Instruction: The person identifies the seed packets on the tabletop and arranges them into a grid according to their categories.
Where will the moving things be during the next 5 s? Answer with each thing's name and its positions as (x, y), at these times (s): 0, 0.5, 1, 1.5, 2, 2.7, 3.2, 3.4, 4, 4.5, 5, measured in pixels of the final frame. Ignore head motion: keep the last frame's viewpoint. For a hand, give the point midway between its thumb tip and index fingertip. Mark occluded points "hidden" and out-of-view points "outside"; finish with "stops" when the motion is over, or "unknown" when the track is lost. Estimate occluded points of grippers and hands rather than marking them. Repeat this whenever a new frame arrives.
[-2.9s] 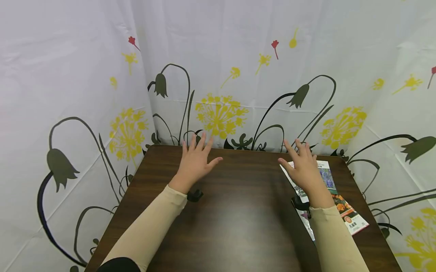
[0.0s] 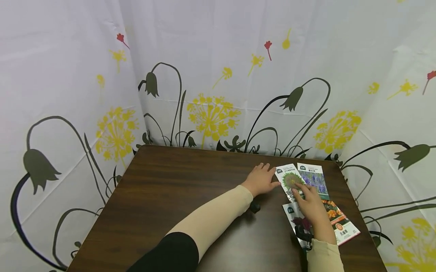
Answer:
white seed packet with green plant: (292, 182) (292, 182) (288, 181) (279, 181) (270, 182) (264, 184) (255, 183) (251, 182) (243, 178) (239, 177) (232, 174)
left hand: (268, 174) (278, 181) (280, 186) (272, 184) (262, 183) (260, 187) (254, 179) (249, 176) (240, 174) (237, 175) (229, 173)
right hand: (284, 185) (289, 191) (280, 195) (273, 196) (260, 199) (257, 198) (251, 196) (245, 195) (237, 190) (234, 189) (226, 187)

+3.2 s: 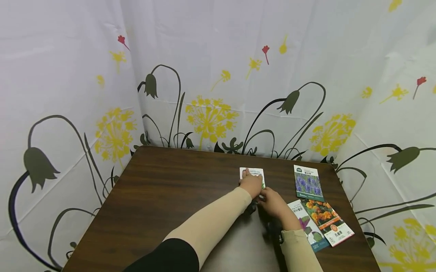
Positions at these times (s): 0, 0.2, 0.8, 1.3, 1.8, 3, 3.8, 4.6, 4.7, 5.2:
white seed packet with green plant: (252, 184) (248, 183) (240, 180) (236, 178) (229, 176) (216, 172) (211, 171) stops
left hand: (251, 180) (246, 177) (238, 175) (234, 177) (227, 174) (215, 172) (210, 171) stops
right hand: (248, 197) (242, 196) (234, 191) (231, 190) (224, 188) (211, 184) (206, 182) (203, 182) (203, 181) (218, 176)

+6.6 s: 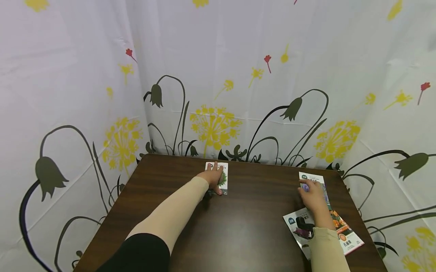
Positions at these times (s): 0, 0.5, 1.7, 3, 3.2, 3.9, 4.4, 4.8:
lavender seed packet: (315, 190) (314, 190) (299, 187) (274, 185) (271, 185) (258, 184) (251, 182) (247, 181)
orange marigold seed packet: (339, 232) (339, 232) (340, 224) (337, 223) stops
right hand: (289, 183) (297, 183) (284, 190) (260, 189) (255, 188) (245, 188) (239, 186) (234, 186)

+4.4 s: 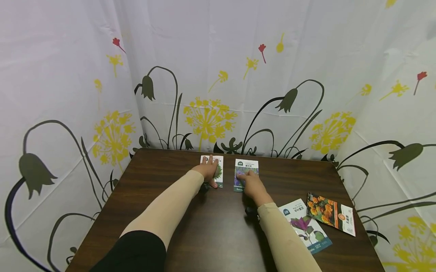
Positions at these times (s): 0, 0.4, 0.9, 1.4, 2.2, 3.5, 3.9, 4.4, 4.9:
right hand: (234, 180) (230, 180) (230, 178) (232, 178) (229, 178) (270, 191) (282, 197) (287, 210) (282, 219)

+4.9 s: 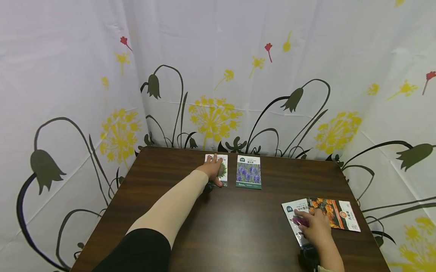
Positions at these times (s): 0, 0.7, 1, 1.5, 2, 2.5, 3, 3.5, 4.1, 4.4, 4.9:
white seed packet with purple leaves: (306, 224) (306, 223) (304, 223) (295, 226) (285, 224) (275, 224) (266, 224) (255, 225) (245, 226) (240, 227) (230, 224)
right hand: (286, 218) (288, 218) (287, 219) (278, 219) (272, 219) (263, 218) (255, 219) (245, 220) (237, 226) (231, 226) (221, 227)

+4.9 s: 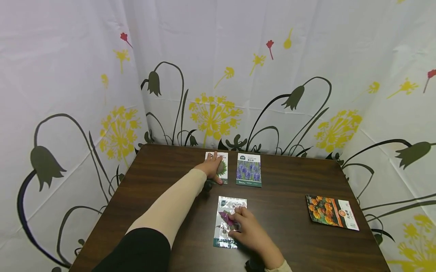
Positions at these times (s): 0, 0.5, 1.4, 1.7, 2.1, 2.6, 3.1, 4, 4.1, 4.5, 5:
white seed packet with purple leaves: (230, 222) (220, 220) (216, 218) (212, 217) (212, 217) (211, 213) stops
right hand: (221, 224) (212, 222) (209, 221) (206, 221) (207, 222) (207, 224) (207, 223) (215, 214) (220, 211) (237, 202) (262, 196)

